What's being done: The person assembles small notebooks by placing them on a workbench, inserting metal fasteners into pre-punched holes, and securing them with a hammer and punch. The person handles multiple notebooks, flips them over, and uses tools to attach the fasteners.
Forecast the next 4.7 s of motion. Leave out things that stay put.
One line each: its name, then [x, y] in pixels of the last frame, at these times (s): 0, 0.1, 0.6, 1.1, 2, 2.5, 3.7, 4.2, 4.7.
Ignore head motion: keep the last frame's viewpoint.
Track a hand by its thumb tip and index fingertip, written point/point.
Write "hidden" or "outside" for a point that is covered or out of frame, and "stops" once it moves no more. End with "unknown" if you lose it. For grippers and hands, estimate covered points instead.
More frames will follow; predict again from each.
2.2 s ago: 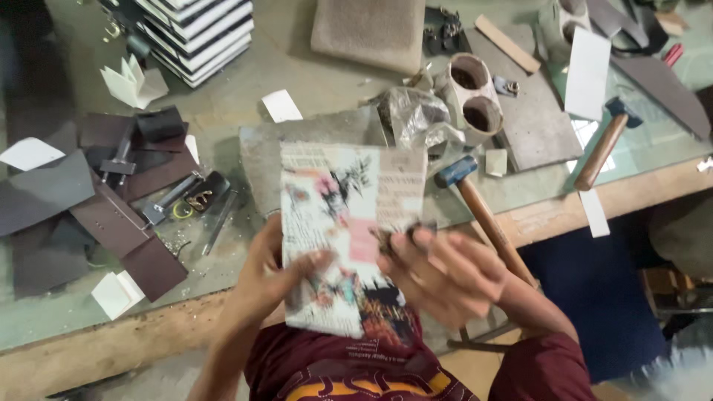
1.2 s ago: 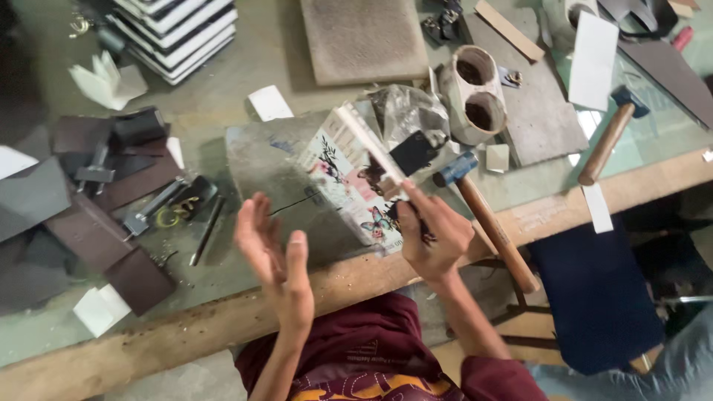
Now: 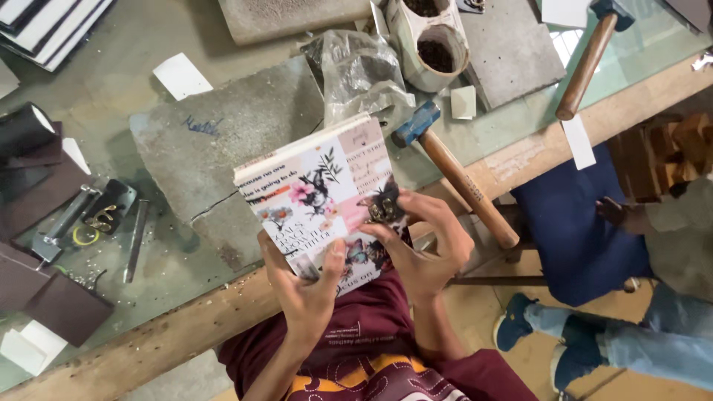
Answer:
floral butterfly collage notebook: [325, 208] [328, 211] [407, 254] [450, 286] hidden hidden hidden hidden hidden
left hand: [337, 249]/[292, 215] [341, 253]/[294, 220] [405, 318]/[391, 264] [406, 283]/[404, 265] [374, 255]/[376, 251] [369, 237]/[371, 233] [351, 245]/[359, 237] [350, 264]/[361, 253] outside/[349, 393]
right hand: [369, 223]/[407, 194] [366, 238]/[408, 183] [453, 281]/[426, 254] [490, 298]/[459, 259] [507, 295]/[511, 298] [547, 212]/[567, 212] unknown

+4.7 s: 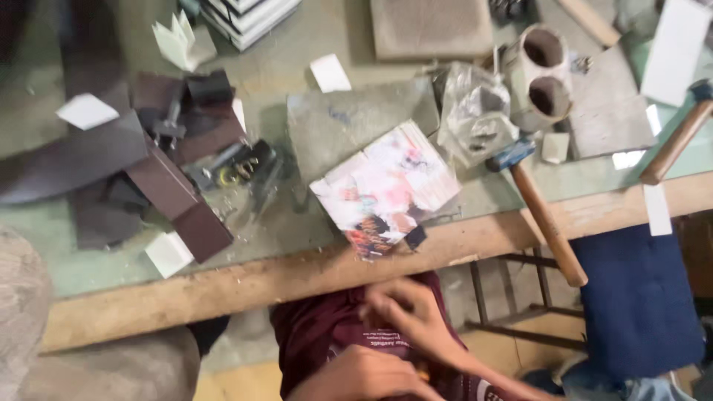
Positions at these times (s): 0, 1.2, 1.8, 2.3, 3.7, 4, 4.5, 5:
floral butterfly collage notebook: [384, 189] [386, 178] [380, 148] [381, 156] [377, 148] [381, 149] [393, 149] [391, 151]
left hand: [400, 399]/[421, 389] [410, 127]/[397, 112] [402, 162]/[396, 137] [376, 155]/[366, 134] [365, 163]/[377, 137] [369, 180]/[376, 144] [379, 159]/[378, 144] [378, 162]/[377, 148]
right hand: [391, 292]/[376, 282] [540, 127]/[531, 121] [482, 207]/[474, 201] [420, 215]/[420, 206] [392, 162]/[395, 153] [393, 157]/[407, 140] [419, 221]/[415, 206] [412, 229]/[402, 217]

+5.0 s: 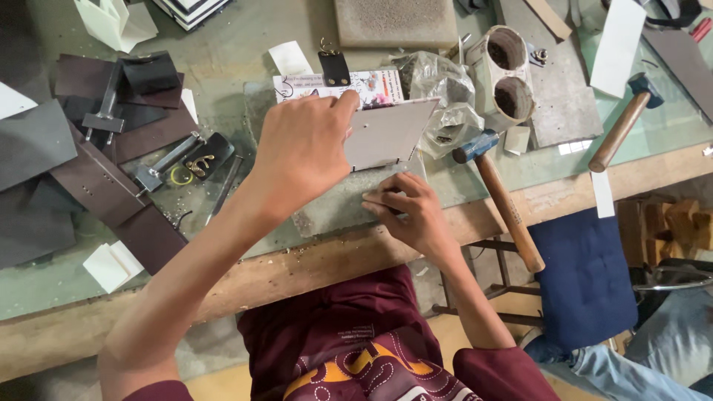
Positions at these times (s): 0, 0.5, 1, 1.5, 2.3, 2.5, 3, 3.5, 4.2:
floral butterfly collage notebook: [356, 123] [356, 117] [351, 121] [347, 128] [332, 124] [331, 118] [330, 132] stops
small brass clasp plate: hidden hidden hidden hidden hidden hidden hidden [374, 182] [348, 195]
left hand: [343, 133]/[343, 117] [341, 129]/[337, 111] [341, 128]/[339, 109] [340, 188]/[346, 166] [345, 203]/[335, 187] [345, 195]/[337, 186] [340, 200]/[332, 191] [335, 191]/[333, 182] [327, 192]/[329, 181]
right hand: [376, 210]/[366, 196] [400, 136]/[389, 133] [370, 128]/[373, 118] [385, 180]/[370, 157] [424, 157]/[423, 146] [432, 138]/[432, 131] [426, 156]/[428, 148] [387, 191]/[383, 176] [365, 198]/[353, 188]

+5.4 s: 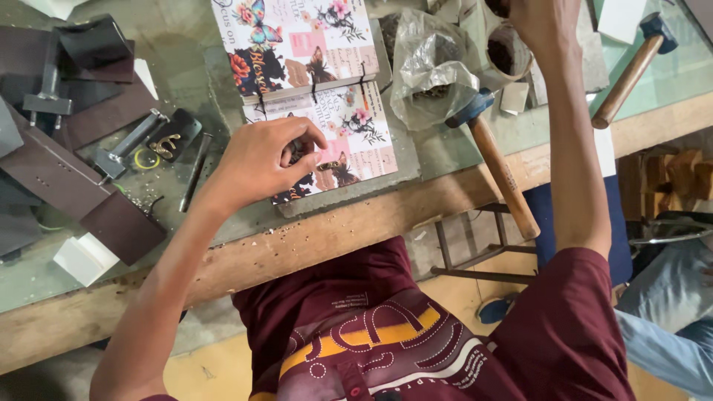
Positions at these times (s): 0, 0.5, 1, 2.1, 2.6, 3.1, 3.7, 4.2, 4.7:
floral butterfly collage notebook: [310, 89] [307, 90] [302, 111] stops
steel rod punch: [195, 173] [195, 173] [195, 173] [195, 173] [195, 173] [195, 173] [195, 173] [208, 150] [308, 140]
left hand: [316, 160]/[319, 145] [318, 161]/[320, 145] [321, 136]/[330, 124] [300, 166]/[303, 159] [306, 187]/[311, 166] [311, 201]/[317, 174] [265, 176]/[259, 170] [222, 157]/[208, 156] [315, 154]/[312, 133]

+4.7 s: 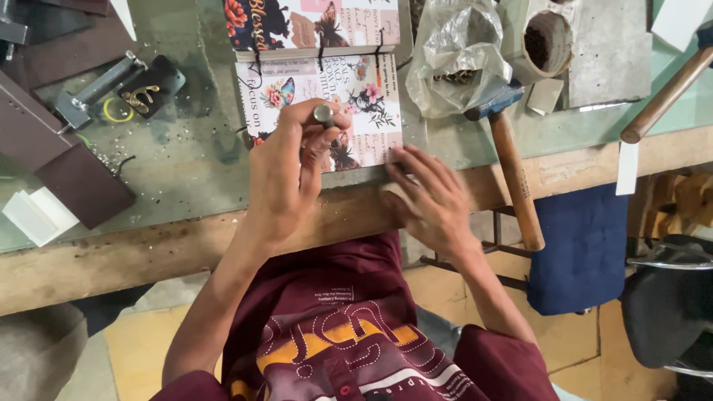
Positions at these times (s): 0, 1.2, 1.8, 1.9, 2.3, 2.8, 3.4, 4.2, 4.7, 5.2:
floral butterfly collage notebook: [317, 67] [317, 67] [317, 67] [317, 67] [317, 67] [318, 81] [414, 140] [365, 99] [390, 168] [393, 163]
blue-headed hammer with wooden handle: [511, 167] [453, 211] [618, 287] [592, 251] [475, 176] [510, 131] [506, 152] [502, 174] stops
steel rod punch: [323, 117] [324, 123] [329, 129] [341, 134] [177, 102] [134, 137] stops
small brass clasp plate: hidden hidden hidden hidden [323, 146] [323, 146] [342, 131] [374, 106] [376, 130] [378, 153]
left hand: [328, 133]/[328, 109] [325, 124]/[334, 108] [326, 134]/[332, 119] [330, 142]/[339, 126] [203, 107]/[210, 97] [306, 183]/[304, 115] [312, 176]/[307, 119] [285, 154]/[228, 96] [353, 191]/[324, 160] [334, 198]/[327, 172]
right hand: [398, 189]/[400, 164] [445, 206]/[428, 206] [588, 298]/[536, 253] [498, 245]/[470, 239] [459, 184]/[477, 189] [439, 151]/[460, 115] [431, 184]/[428, 203] [409, 160]/[428, 128] [378, 186]/[399, 131] [364, 194]/[399, 112]

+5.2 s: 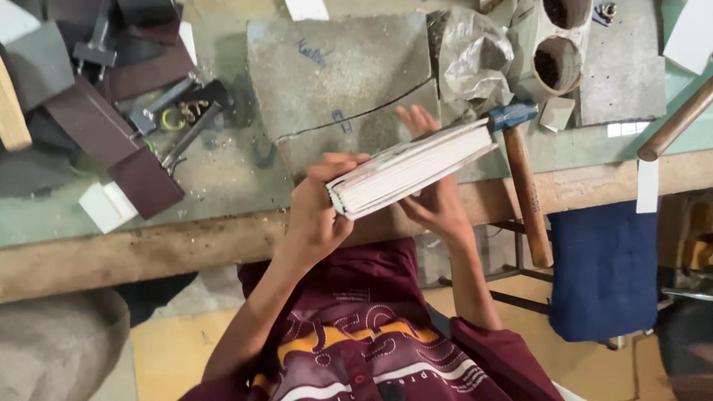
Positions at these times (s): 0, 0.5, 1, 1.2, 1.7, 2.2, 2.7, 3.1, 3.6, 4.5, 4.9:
floral butterfly collage notebook: [412, 167] [348, 160] [336, 165] [338, 165] [456, 210] [633, 346] [604, 358] hidden hidden hidden hidden
dark photo-cover notebook: hidden hidden hidden hidden hidden hidden hidden hidden hidden [384, 103] [354, 184]
small brass clasp plate: [397, 154] [398, 174] [385, 177] [391, 176] hidden hidden hidden hidden hidden hidden hidden
left hand: [358, 200]/[352, 174] [339, 202]/[326, 179] [336, 205]/[312, 172] [342, 217]/[317, 182] [394, 249]/[391, 223] [438, 223]/[433, 210] [408, 214]/[399, 204] [322, 157]/[308, 132] unknown
right hand: [386, 198]/[419, 122] [404, 204]/[438, 170] [387, 191]/[406, 166] [378, 194]/[408, 169] [481, 245]/[498, 205] [648, 359]/[631, 340] [635, 379]/[622, 373] [631, 367]/[630, 374] [631, 288]/[637, 287] [493, 236]/[498, 234] [577, 113]/[578, 104]

